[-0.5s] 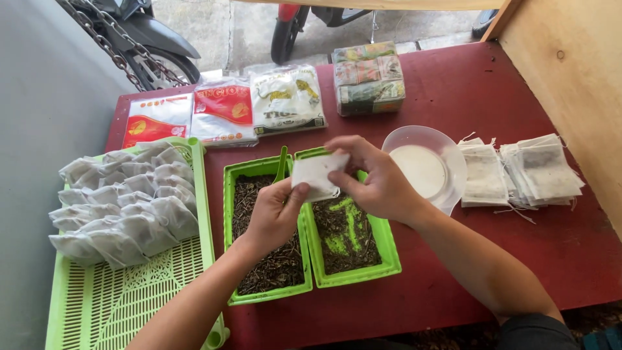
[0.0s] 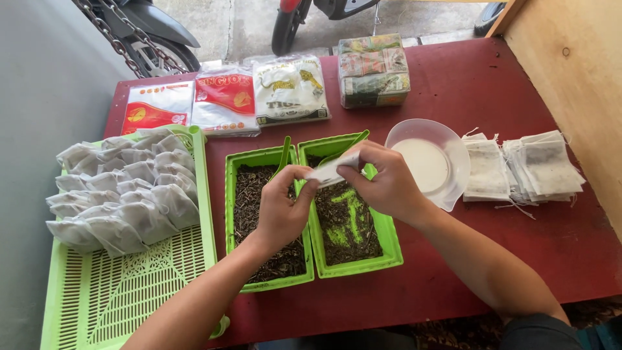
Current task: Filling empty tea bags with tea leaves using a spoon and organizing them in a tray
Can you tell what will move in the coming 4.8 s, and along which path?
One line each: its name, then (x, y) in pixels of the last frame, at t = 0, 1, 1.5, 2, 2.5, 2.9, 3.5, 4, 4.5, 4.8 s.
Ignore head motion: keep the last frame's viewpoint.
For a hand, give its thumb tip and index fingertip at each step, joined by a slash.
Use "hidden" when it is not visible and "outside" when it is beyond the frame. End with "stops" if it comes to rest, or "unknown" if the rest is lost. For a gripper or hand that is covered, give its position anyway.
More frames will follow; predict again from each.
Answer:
white empty tea bag: (330, 171) (330, 180) (328, 173) (309, 163) (324, 184) (319, 183) (320, 181) (319, 194) (311, 192) (311, 191)
left hand: (316, 178)/(312, 181) (315, 180)/(317, 184) (322, 186)/(316, 197) (306, 175)/(308, 193) (309, 200)/(315, 165) (316, 182)/(309, 189) (327, 191)/(306, 153) (326, 208)/(316, 183) (330, 204)/(313, 176) (307, 198)/(310, 169)
right hand: (340, 167)/(342, 165) (323, 180)/(320, 180) (331, 172)/(334, 176) (327, 184)/(326, 182) (337, 168)/(331, 169) (329, 181)/(327, 164) (331, 172)/(334, 181) (318, 224)/(317, 195) (322, 204)/(316, 194) (321, 205)/(309, 180)

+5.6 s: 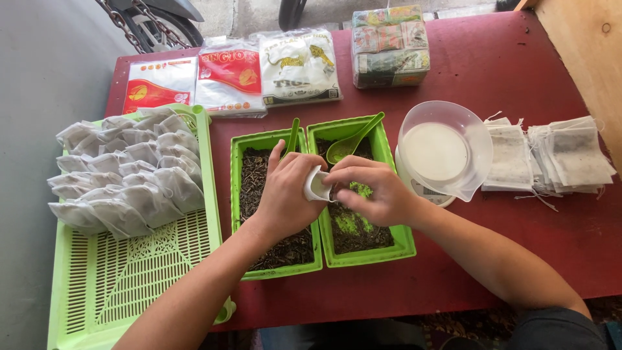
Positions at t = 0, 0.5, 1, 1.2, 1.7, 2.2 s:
left hand: (326, 190)/(324, 166) (327, 195)/(332, 174) (322, 197)/(333, 170) (327, 194)/(330, 175) (333, 198)/(329, 175) (335, 197)/(330, 183)
right hand: (335, 193)/(325, 183) (328, 187)/(327, 183) (327, 198)/(325, 185) (328, 190)/(322, 185) (324, 213)/(319, 189) (320, 218)/(321, 196)

